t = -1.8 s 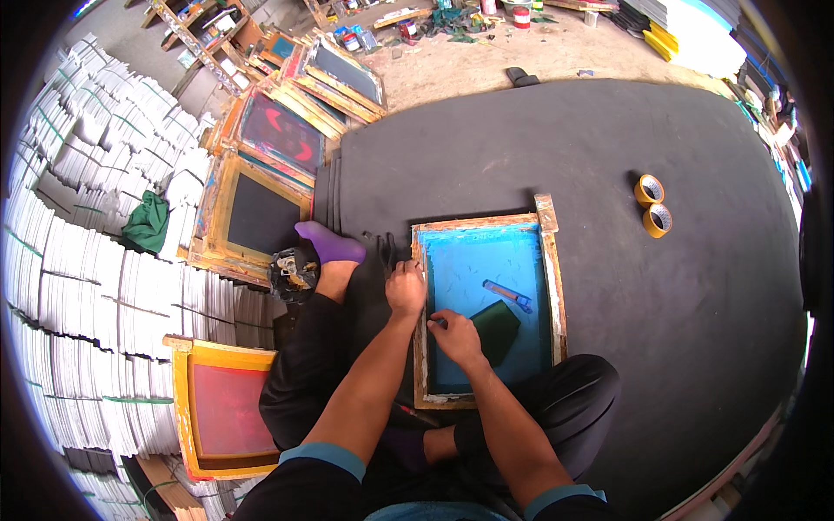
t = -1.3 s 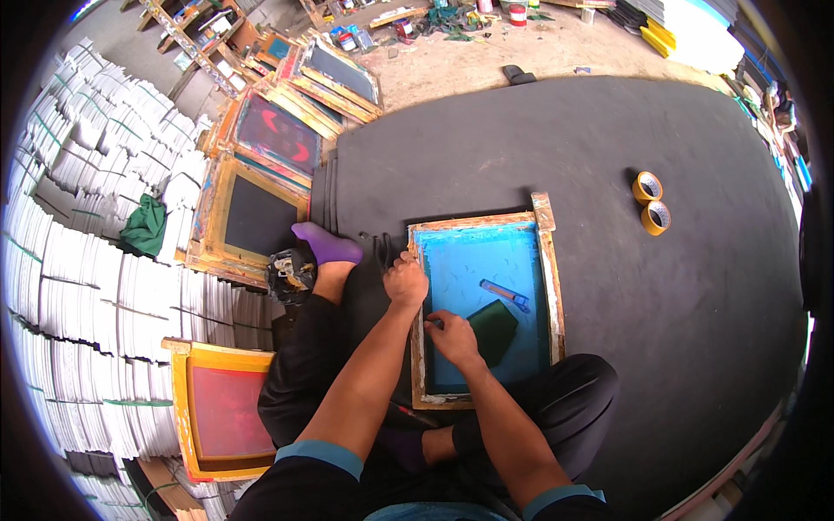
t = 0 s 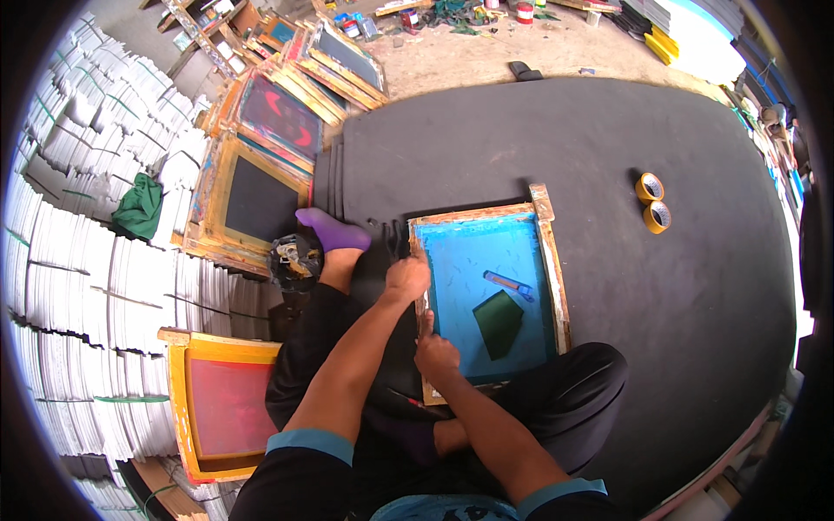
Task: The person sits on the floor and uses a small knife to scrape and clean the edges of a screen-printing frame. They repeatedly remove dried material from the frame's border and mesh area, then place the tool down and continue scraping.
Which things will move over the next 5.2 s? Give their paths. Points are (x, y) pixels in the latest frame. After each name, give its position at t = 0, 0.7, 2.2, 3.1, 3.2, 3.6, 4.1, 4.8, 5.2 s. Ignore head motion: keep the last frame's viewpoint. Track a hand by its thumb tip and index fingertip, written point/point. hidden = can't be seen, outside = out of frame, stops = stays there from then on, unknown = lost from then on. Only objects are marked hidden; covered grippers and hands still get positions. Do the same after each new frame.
left hand: (419, 266)/(415, 260) (416, 285)/(416, 286) (421, 311)/(421, 308) stops
right hand: (415, 344)/(433, 313) (423, 280)/(420, 271) (428, 285)/(428, 282) (437, 288)/(431, 283) (436, 286)/(431, 282) (439, 280)/(433, 276) (435, 283)/(430, 279) (442, 289)/(437, 282) (437, 292)/(434, 288)

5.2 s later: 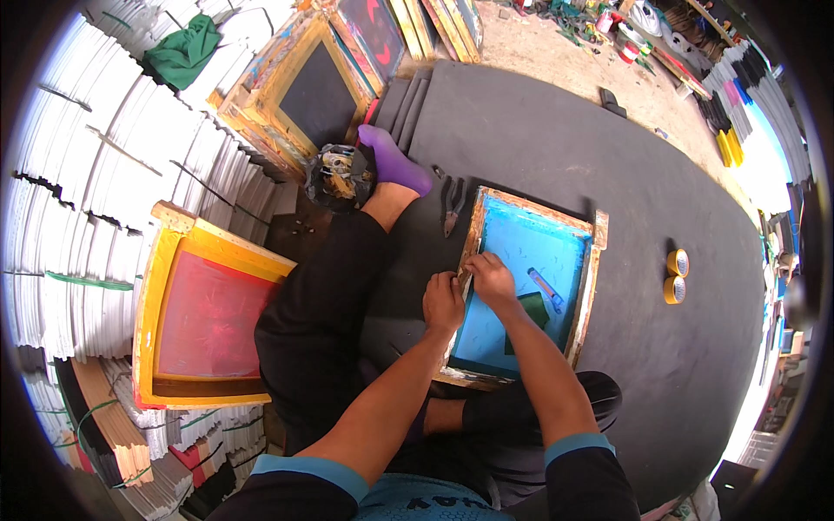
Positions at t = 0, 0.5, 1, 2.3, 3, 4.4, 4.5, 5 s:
crumpled strip of old tape: hidden (473, 289) (480, 286) (457, 318) (462, 341) (449, 358) (449, 369) (450, 340)
left hand: (455, 279)/(453, 275) (457, 280)/(455, 270) (464, 276)/(460, 275) (458, 274)/(444, 265) (449, 331)/(454, 319) (452, 316)/(445, 300) (452, 312)/(446, 296) (431, 311)/(434, 306)
right hand: (472, 267)/(471, 262) (485, 293)/(483, 290) (488, 289)/(490, 287) (457, 314)/(460, 314) (464, 347)/(468, 345) (449, 359)/(454, 358) (451, 372)/(457, 371) (452, 340)/(450, 333)

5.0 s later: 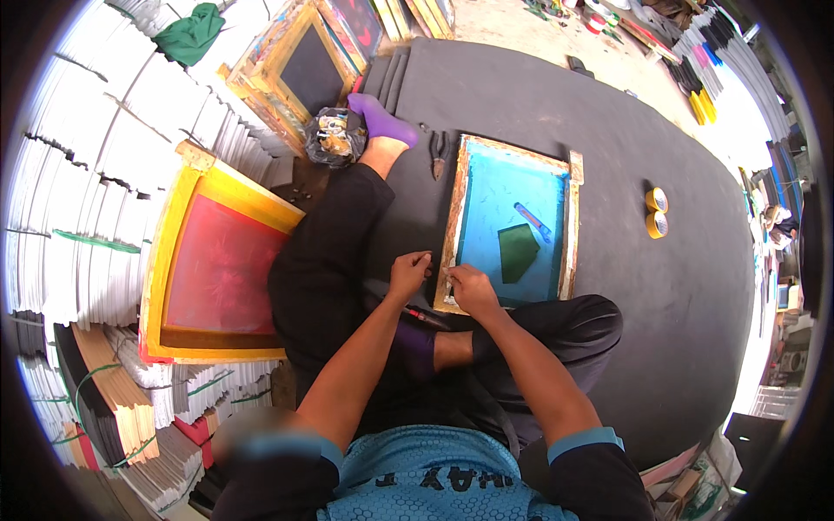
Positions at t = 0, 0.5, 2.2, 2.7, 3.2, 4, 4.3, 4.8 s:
crumpled strip of old tape: (450, 277) (444, 266) (469, 269) (476, 264) (471, 246) (459, 212) (447, 206) (400, 202)
left hand: (429, 255)/(431, 253) (450, 257)/(438, 249) (442, 254)/(434, 256) (451, 265)/(437, 265) (444, 236)/(443, 246) (445, 218)/(445, 216) (440, 219)/(440, 219) (396, 201)/(403, 206)
right hand: (452, 277)/(449, 270) (447, 281)/(447, 273) (461, 269)/(463, 275) (471, 265)/(471, 268) (440, 289)/(441, 285) (453, 215)/(454, 211) (445, 208)/(445, 202) (405, 208)/(399, 196)

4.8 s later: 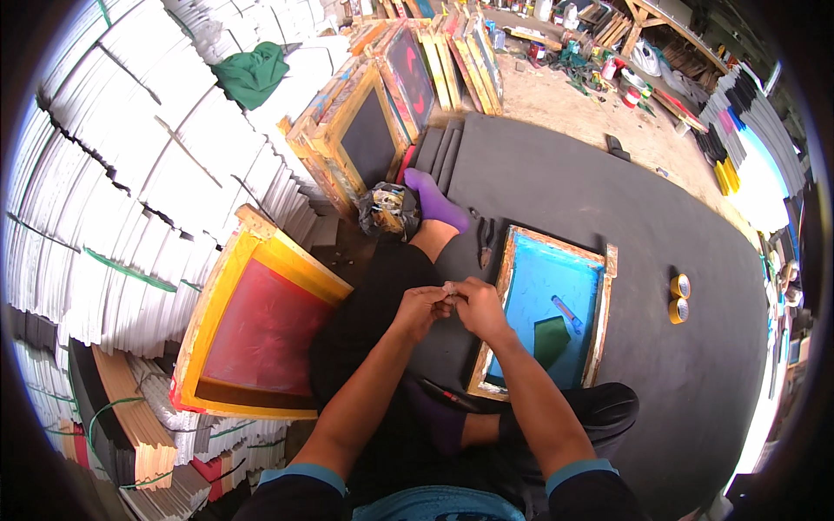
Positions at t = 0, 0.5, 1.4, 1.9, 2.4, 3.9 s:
crumpled strip of old tape: (448, 290) (438, 283) (376, 208) hidden hidden hidden
left hand: (444, 288)/(450, 293) (434, 281)/(441, 284) (386, 206)/(378, 210) (382, 216)/(372, 218) (458, 267)/(453, 261) (495, 309)/(487, 296)
right hand: (453, 297)/(449, 285) (441, 282)/(442, 277) (440, 277)/(441, 266) (473, 303)/(473, 294) (507, 289)/(513, 287) (509, 280)/(510, 282)

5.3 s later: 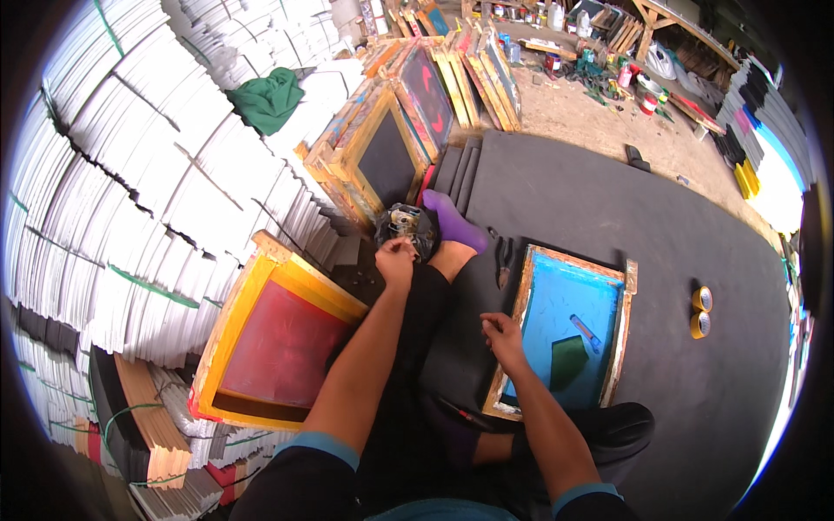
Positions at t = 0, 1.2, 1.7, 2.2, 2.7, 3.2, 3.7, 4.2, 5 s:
wooden screen-printing frame with blue mesh: (566, 335) (566, 335) (566, 335) (566, 335) (566, 335) (565, 339) (569, 336) (583, 346) (580, 355)
thin red-handled scraping tool: (464, 414) (493, 374) (504, 385) (480, 388) (542, 360) (594, 367) (602, 376) (595, 390) (592, 361)
left hand: (407, 240)/(406, 240) (488, 346)/(487, 348) (493, 336)/(494, 341) (482, 321)/(487, 322) (503, 359)/(494, 354) (502, 369)/(483, 342) (502, 358)/(498, 334) (517, 356)/(513, 329) (540, 349)/(533, 334)
right hand: (482, 322)/(479, 316) (487, 378)/(491, 369) (504, 381)/(506, 375) (474, 366)/(484, 360) (532, 363)/(542, 364) (586, 378)/(592, 373) (591, 388)/(596, 384) (585, 397)/(588, 394) (586, 368)/(595, 362)

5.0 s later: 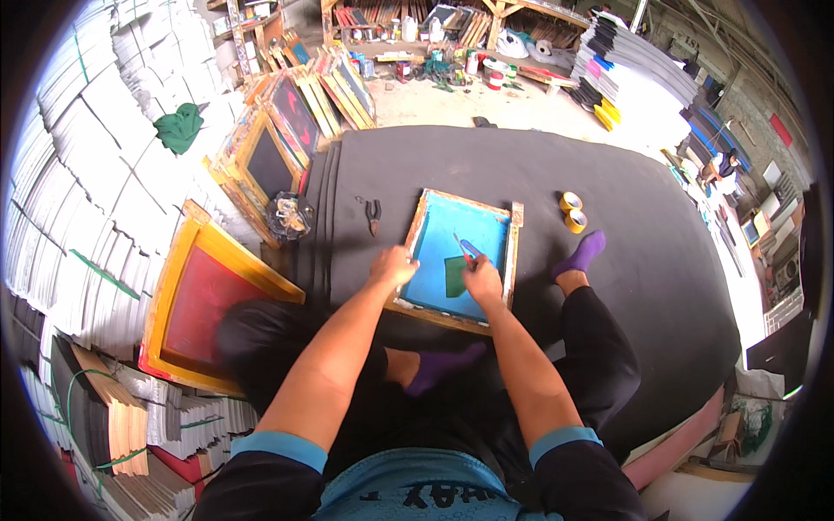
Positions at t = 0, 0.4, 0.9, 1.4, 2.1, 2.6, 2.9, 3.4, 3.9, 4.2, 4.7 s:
wooden screen-printing frame with blue mesh: (457, 259) (456, 258) (463, 268) (460, 279) (453, 284) stops
thin red-handled scraping tool: (467, 257) (458, 298) (451, 314) (449, 321) (436, 304) (448, 256) (448, 231) stops
left hand: (420, 264)/(412, 258) (408, 296)/(390, 285) (397, 305)/(391, 294) (400, 309)/(396, 297) (395, 309)/(385, 304) (402, 281)/(393, 285) stops
right hand: (470, 271)/(478, 267) (456, 308)/(465, 310) (449, 325)/(459, 324) (446, 332)/(458, 331) (431, 310)/(443, 309) (449, 267)/(454, 263) (451, 242)/(452, 232) stops

